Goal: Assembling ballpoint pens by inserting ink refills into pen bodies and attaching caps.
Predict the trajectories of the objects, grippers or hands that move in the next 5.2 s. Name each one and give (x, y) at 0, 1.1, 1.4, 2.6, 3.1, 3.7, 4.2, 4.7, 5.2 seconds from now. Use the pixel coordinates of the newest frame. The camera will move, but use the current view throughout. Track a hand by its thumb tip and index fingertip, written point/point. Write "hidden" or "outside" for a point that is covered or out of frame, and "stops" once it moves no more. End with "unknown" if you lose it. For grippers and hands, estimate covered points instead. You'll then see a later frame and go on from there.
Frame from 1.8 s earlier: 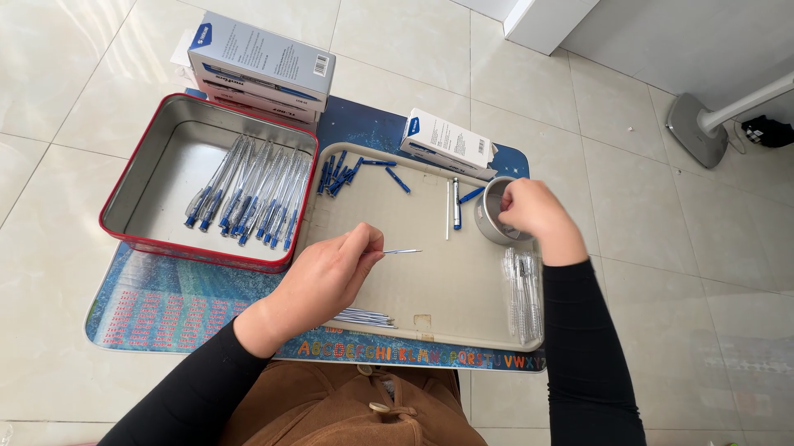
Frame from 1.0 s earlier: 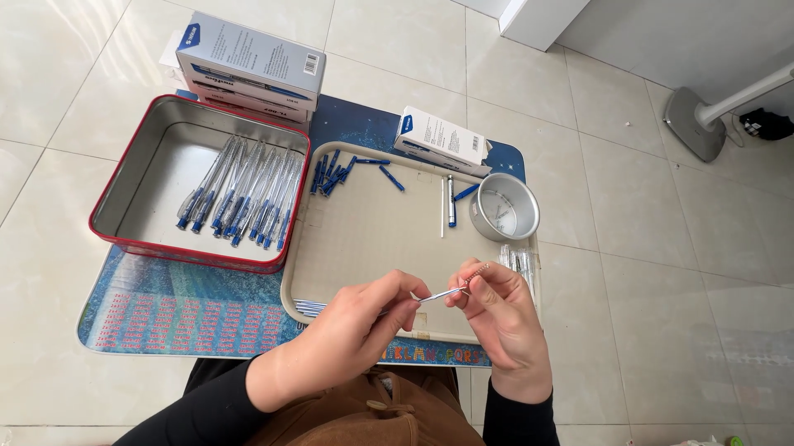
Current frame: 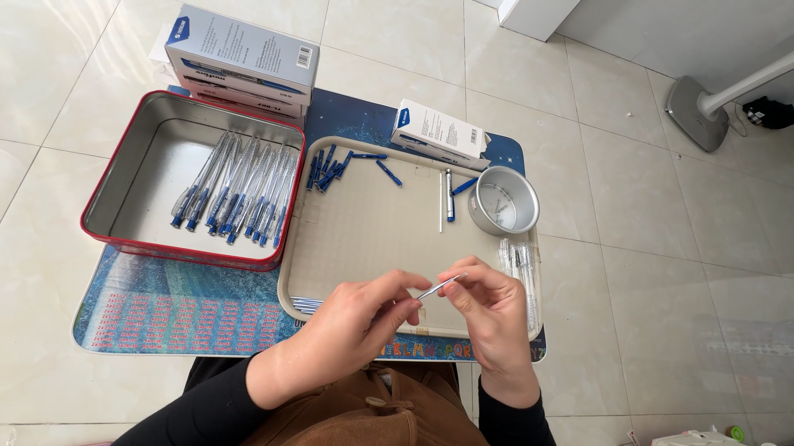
thin ink refill: (428, 292) (396, 267) (389, 261) hidden hidden hidden hidden hidden hidden
small metal spring: (453, 280) (419, 267) (410, 261) hidden hidden hidden hidden hidden hidden
clear pen barrel: hidden (476, 258) (443, 274) (439, 270) (424, 267) stops
blue pen clicker cap: hidden hidden hidden hidden hidden (391, 236) (394, 245) (399, 245) (409, 256)
left hand: (412, 309)/(428, 290) (382, 276)/(388, 269) (374, 267)/(379, 262) (318, 186)/(324, 181) (317, 189)/(324, 184) (379, 232)/(381, 231) (381, 236)/(381, 237) (380, 240)/(389, 237) (392, 250)/(398, 250)
right hand: (442, 292)/(441, 284) (477, 280)/(479, 268) (445, 287)/(445, 277) (439, 273)/(429, 261) (425, 272)/(417, 258) stops

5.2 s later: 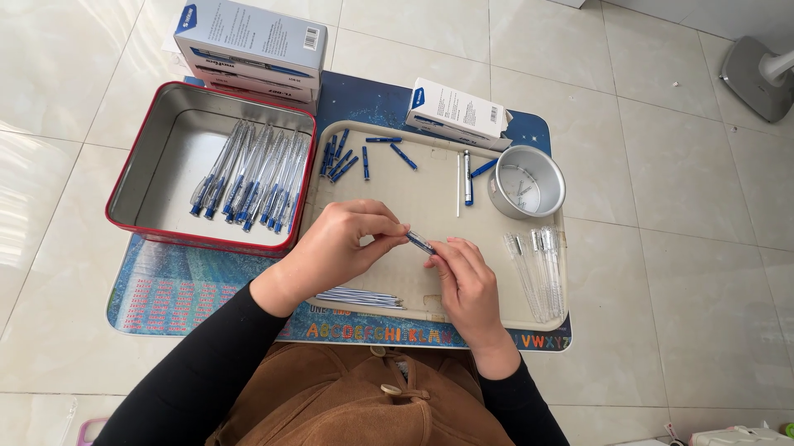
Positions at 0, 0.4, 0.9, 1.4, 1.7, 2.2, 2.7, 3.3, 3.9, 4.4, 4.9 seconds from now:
clear pen barrel: (433, 253) (429, 254) (430, 255) (450, 258) (436, 253) (387, 204) (214, 182) hidden hidden hidden hidden
blue pen clicker cap: (418, 243) (414, 244) (413, 245) (430, 240) (421, 242) (359, 199) (203, 206) hidden hidden hidden hidden
clear pen barrel: hidden hidden hidden hidden hidden hidden hidden (504, 272) (509, 264) (513, 258) (493, 250)
left hand: (399, 237)/(406, 237) (402, 242)/(403, 232) (407, 255)/(407, 218) (414, 261)/(421, 228) (412, 255)/(417, 208) (347, 200)/(351, 186) (219, 191)/(201, 204) (322, 236)/(329, 223) (363, 289)/(356, 287) (368, 228)/(365, 225) (368, 228)/(376, 225)
right hand: (434, 256)/(424, 242) (430, 258)/(426, 242) (430, 260)/(428, 247) (438, 255)/(450, 225) (432, 254)/(432, 239) (436, 258)/(479, 216) (446, 259)/(483, 216) (459, 253)/(482, 217) (462, 250)/(474, 222) (513, 254)/(521, 254) (482, 258)/(482, 248)

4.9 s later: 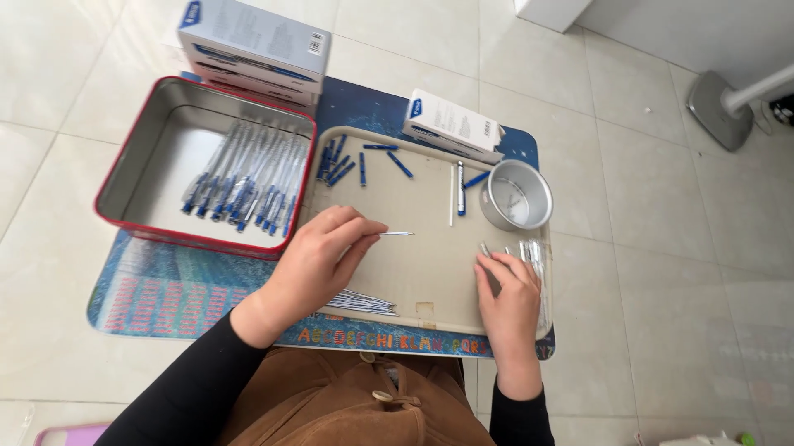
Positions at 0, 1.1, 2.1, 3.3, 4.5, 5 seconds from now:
thin ink refill: (390, 234) (389, 241) (392, 239) (419, 261) (391, 251) (388, 247)
clear pen barrel: (490, 260) (433, 263) (443, 289) (443, 289) (426, 277) (421, 270)
small metal spring: hidden hidden hidden (448, 261) (410, 252) (406, 247)
left hand: (374, 234)/(383, 232) (370, 240)/(382, 234) (374, 230)/(385, 233) (394, 259)/(402, 261) (379, 247)/(383, 250) (375, 244)/(379, 244)
right hand: (479, 268)/(478, 258) (432, 275)/(429, 249) (531, 202)/(518, 195) (461, 259)/(455, 253) (422, 282)/(423, 270) (424, 272)/(417, 265)

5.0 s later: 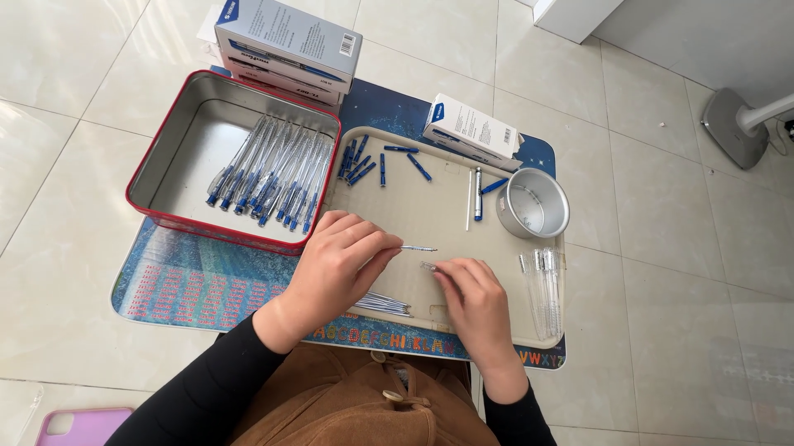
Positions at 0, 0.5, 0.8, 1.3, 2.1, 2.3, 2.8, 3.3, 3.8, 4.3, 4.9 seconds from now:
clear pen barrel: (437, 271) (456, 268) (454, 270) (444, 280) (484, 281) (475, 278) (465, 281) (463, 284) (462, 285) (451, 289) (408, 282)
blue pen clicker cap: (382, 170) (382, 170) (382, 170) (382, 170) (407, 213) (423, 234) (434, 266) (438, 272) (443, 276) (432, 283) (377, 274)
left hand: (396, 244)/(400, 244) (397, 254)/(398, 249) (393, 256)/(400, 253) (466, 316)/(489, 282) (379, 222)/(389, 213) (395, 243)/(409, 233) (398, 268)/(420, 256) (418, 277)/(426, 263) (425, 287)/(426, 277) (418, 289)/(429, 278) (369, 280)/(368, 270)
right hand: (440, 273)/(433, 266) (451, 277)/(450, 263) (448, 281)/(449, 264) (443, 301)/(445, 275) (471, 287)/(474, 272) (464, 285)/(466, 271) (453, 287)/(450, 272) (446, 290)/(445, 275) (446, 290)/(441, 272) (441, 298)/(432, 278) (424, 298)/(414, 276)

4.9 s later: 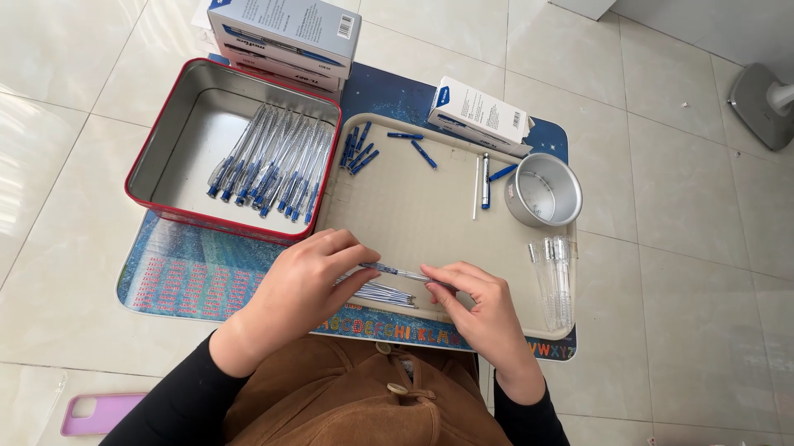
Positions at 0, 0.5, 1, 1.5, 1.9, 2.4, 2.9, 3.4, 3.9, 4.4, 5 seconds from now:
clear pen barrel: (412, 275) (259, 149) hidden hidden hidden hidden hidden hidden hidden hidden hidden
blue pen clicker cap: (380, 268) (222, 183) hidden hidden hidden hidden hidden hidden hidden hidden hidden
thin ink refill: hidden hidden hidden hidden hidden (400, 251) (400, 249) (415, 271) (446, 327) (443, 321) (438, 302)
small metal spring: hidden hidden hidden hidden hidden hidden hidden (548, 189) (497, 264) (494, 269) (464, 280)
left hand: (372, 273)/(371, 262) (229, 175)/(225, 181) (284, 189)/(265, 193) (361, 272)/(365, 267) (363, 277)/(358, 273) (373, 253)/(371, 256) (376, 259)/(379, 259) (395, 286)/(404, 285) (431, 347)/(430, 349) (425, 342)/(431, 342) (420, 328)/(428, 321)
right hand: (428, 291)/(418, 269) (469, 282)/(469, 255) (558, 244)/(557, 224) (541, 267)/(546, 260) (544, 260)/(550, 254) (539, 191)/(532, 181) (529, 192)/(526, 181) (550, 196)/(548, 172) (503, 270)/(492, 271) (487, 283)/(483, 282) (524, 259)/(537, 254)

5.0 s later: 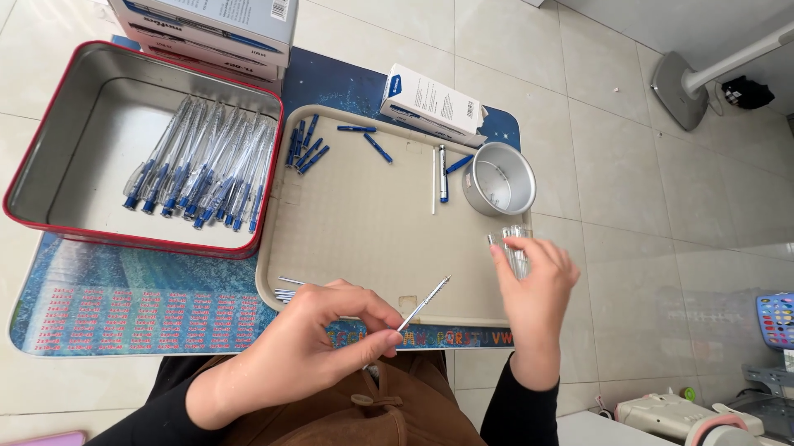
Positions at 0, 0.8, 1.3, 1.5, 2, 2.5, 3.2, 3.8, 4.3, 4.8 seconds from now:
thin ink refill: (412, 315) (387, 269) (393, 273) hidden hidden hidden hidden hidden hidden hidden
small metal spring: (438, 289) (417, 267) hidden hidden hidden hidden hidden hidden hidden hidden
clear pen barrel: (510, 258) (456, 271) (442, 279) (438, 277) (486, 270) (475, 275) (455, 281) (442, 284) stops
blue pen clicker cap: hidden hidden hidden hidden hidden (365, 197) (422, 270) (415, 273) (429, 274) (423, 274)
left hand: (394, 345)/(402, 336) (363, 275)/(367, 270) (355, 281)/(371, 263) (400, 295)/(423, 276) (329, 168)/(319, 167) (340, 190)/(337, 180) (393, 273)/(406, 260) (405, 282)/(414, 258) (410, 285)/(411, 279) (399, 281)/(406, 268)
right hand: (493, 253)/(505, 248) (451, 276)/(457, 267) (439, 286)/(444, 276) (429, 290)/(441, 270) (475, 287)/(490, 268) (458, 285)/(470, 264) (439, 288)/(449, 267) (426, 290)/(434, 268) (429, 287)/(442, 271) (432, 284)/(446, 275)

